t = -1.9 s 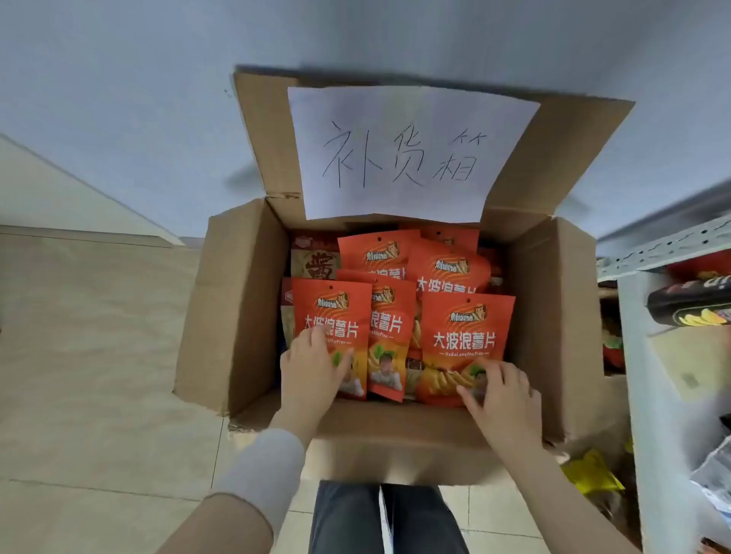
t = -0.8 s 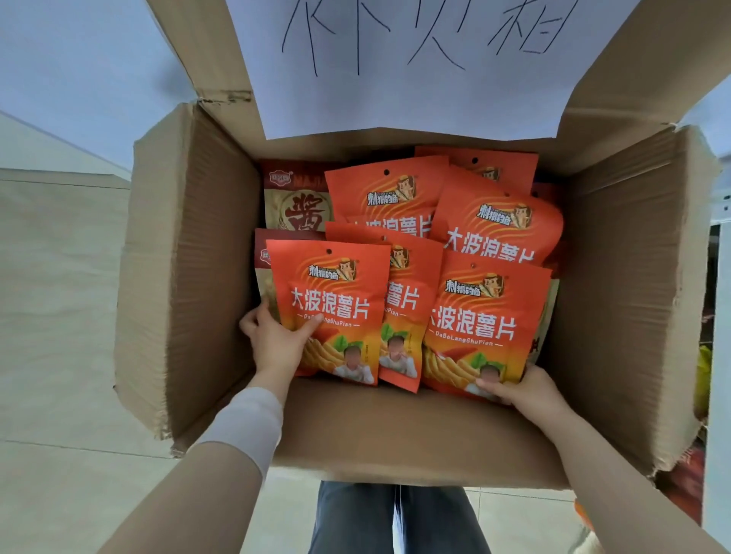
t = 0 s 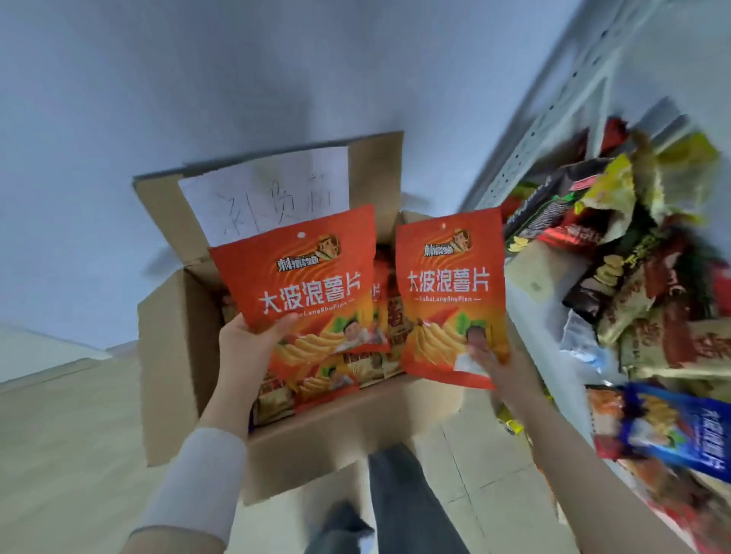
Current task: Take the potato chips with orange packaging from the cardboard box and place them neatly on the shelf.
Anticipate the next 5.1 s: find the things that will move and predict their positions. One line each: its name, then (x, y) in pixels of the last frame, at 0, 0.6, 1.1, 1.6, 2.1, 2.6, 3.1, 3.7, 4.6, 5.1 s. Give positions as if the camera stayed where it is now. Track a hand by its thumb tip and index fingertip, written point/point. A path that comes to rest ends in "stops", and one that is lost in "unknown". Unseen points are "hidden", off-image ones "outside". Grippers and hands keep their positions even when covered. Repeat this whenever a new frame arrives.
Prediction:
orange chip bag: (305, 291) outside hidden hidden hidden hidden hidden hidden hidden hidden
orange chip bag: (452, 297) outside hidden hidden hidden hidden hidden hidden hidden hidden
left hand: (300, 314)/(287, 302) outside unknown
right hand: (463, 341)/(472, 337) outside unknown

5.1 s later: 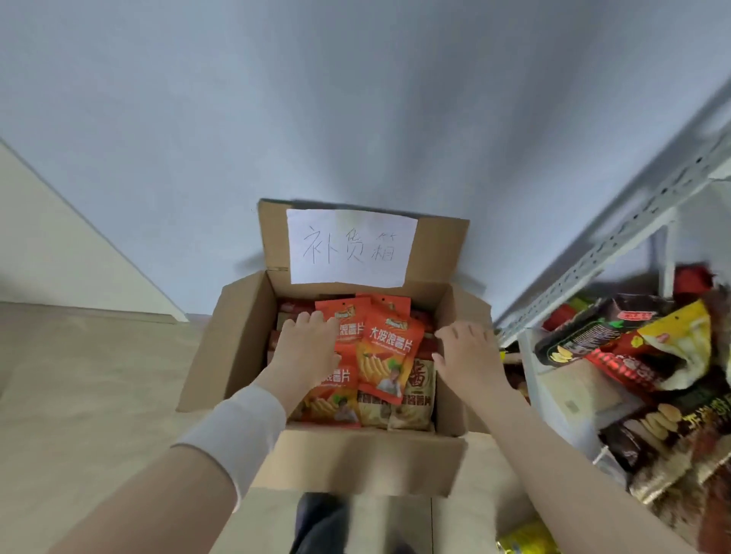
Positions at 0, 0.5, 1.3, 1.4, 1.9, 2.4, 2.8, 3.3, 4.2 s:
orange chip bag: (331, 385) (331, 385) (333, 374) (329, 366) (336, 307) outside hidden hidden hidden
orange chip bag: (387, 352) (387, 352) (398, 356) (399, 357) (433, 407) outside hidden hidden hidden
left hand: (343, 349)/(335, 323) (319, 365)/(300, 349) (319, 369)/(311, 362) (316, 360)/(308, 355) (320, 301)/(315, 297) (727, 500)/(697, 495) unknown
right hand: (432, 344)/(436, 324) (390, 361)/(401, 356) (390, 372)/(400, 374) (393, 370)/(402, 373) (429, 420)/(437, 430) outside unknown

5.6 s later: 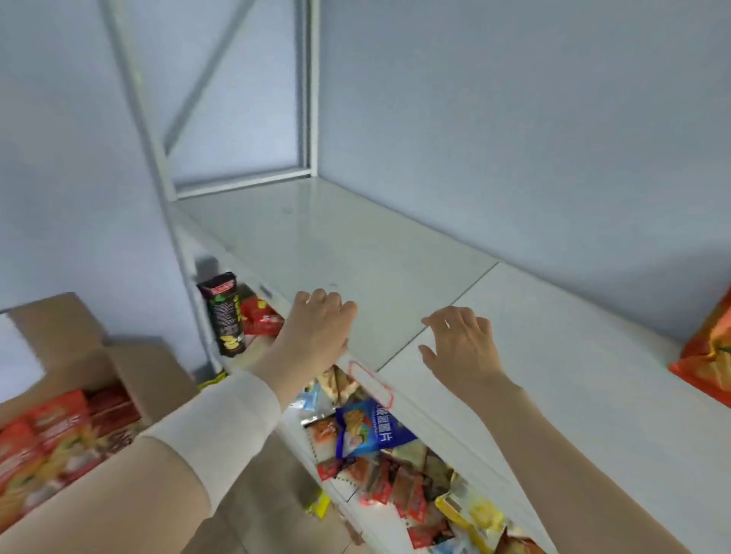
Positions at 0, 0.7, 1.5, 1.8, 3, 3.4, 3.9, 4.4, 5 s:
orange chip bag: outside outside outside outside outside (76, 269) (553, 349) outside outside
orange chip bag: (37, 432) (37, 432) (37, 432) (52, 434) (56, 414) (204, 385) outside outside outside
left hand: (347, 325)/(350, 303) outside outside outside outside (8, 267)/(15, 265) (527, 334)/(526, 330) outside outside
right hand: (421, 352)/(426, 325) (56, 403)/(59, 378) (39, 449)/(57, 432) (54, 461)/(82, 434) (57, 440)/(74, 453) (200, 448)/(210, 448) outside outside outside

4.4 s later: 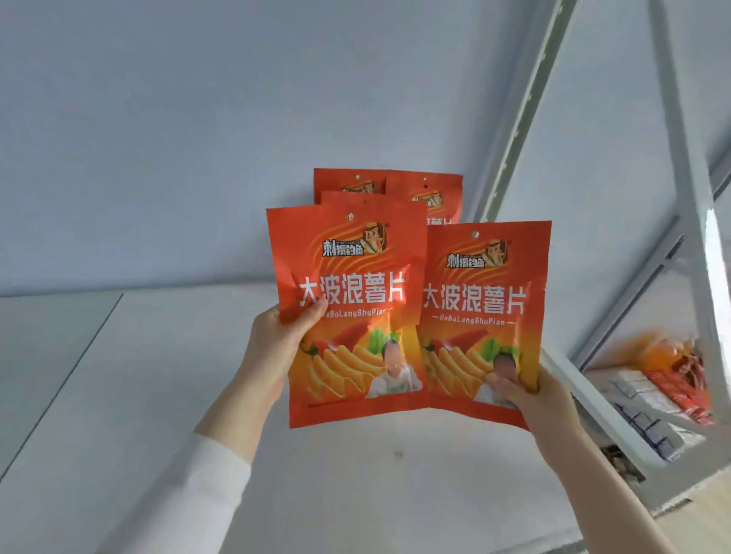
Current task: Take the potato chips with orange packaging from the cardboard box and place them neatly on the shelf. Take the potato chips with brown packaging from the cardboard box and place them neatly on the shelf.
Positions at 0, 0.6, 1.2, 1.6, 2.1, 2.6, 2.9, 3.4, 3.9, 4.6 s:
orange chip bag: (352, 311) (366, 259) (371, 265) (364, 275) stops
orange chip bag: (482, 320) (443, 257) (431, 259) stops
left hand: (325, 295)/(325, 296) (349, 250)/(347, 250) (351, 249)/(328, 248) (320, 273)/(304, 252) outside unknown
right hand: (484, 374)/(493, 369) (445, 293)/(447, 287) (437, 289)/(462, 271) (384, 287)/(392, 260) outside unknown

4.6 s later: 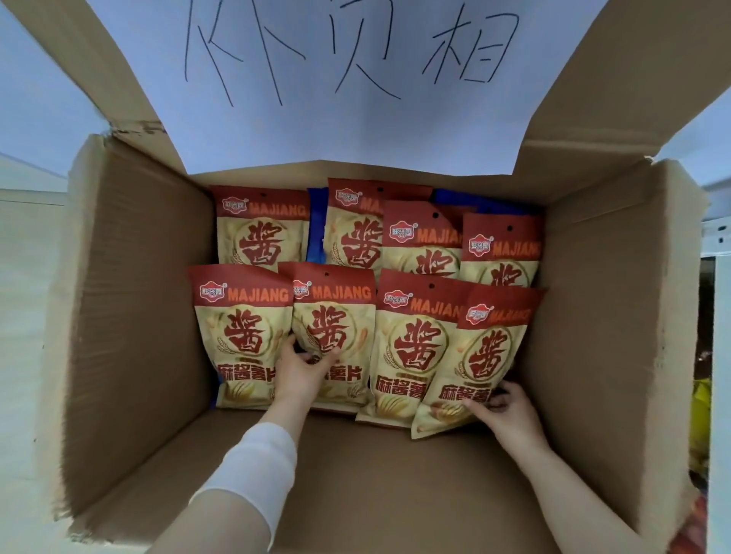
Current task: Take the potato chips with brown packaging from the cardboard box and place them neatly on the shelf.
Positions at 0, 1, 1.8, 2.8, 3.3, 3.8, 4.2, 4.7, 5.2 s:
brown and cream chip bag: (332, 337) (272, 322) hidden hidden hidden hidden hidden hidden hidden
brown and cream chip bag: (480, 360) (517, 409) hidden hidden hidden hidden hidden hidden hidden
left hand: (339, 346)/(297, 334) (294, 338)/(278, 310) unknown
right hand: (459, 402)/(491, 382) (466, 455)/(485, 421) unknown

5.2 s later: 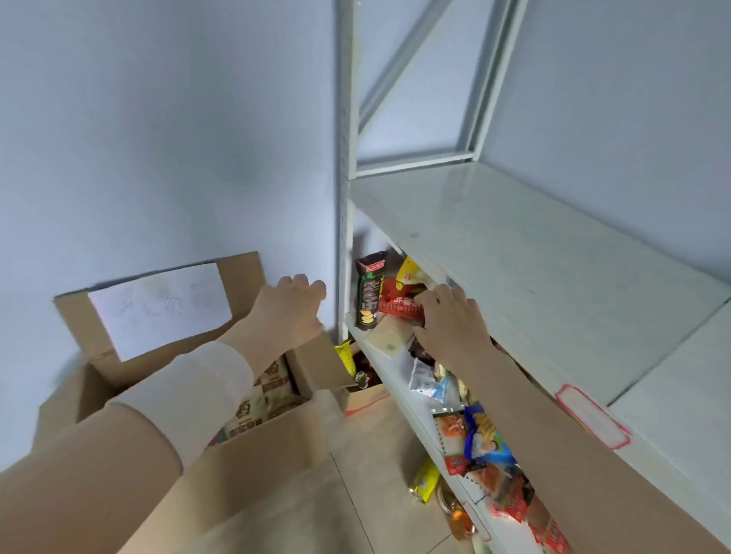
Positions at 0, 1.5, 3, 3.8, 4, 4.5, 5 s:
brown and cream chip bag: hidden (156, 448) (313, 219) outside outside outside outside
brown and cream chip bag: hidden (252, 414) (422, 318) outside outside outside outside
left hand: (320, 313)/(321, 289) (147, 459)/(118, 469) (300, 231)/(300, 235) outside outside outside outside
right hand: (417, 315)/(420, 291) (246, 441)/(270, 427) (400, 362)/(416, 364) outside outside outside outside

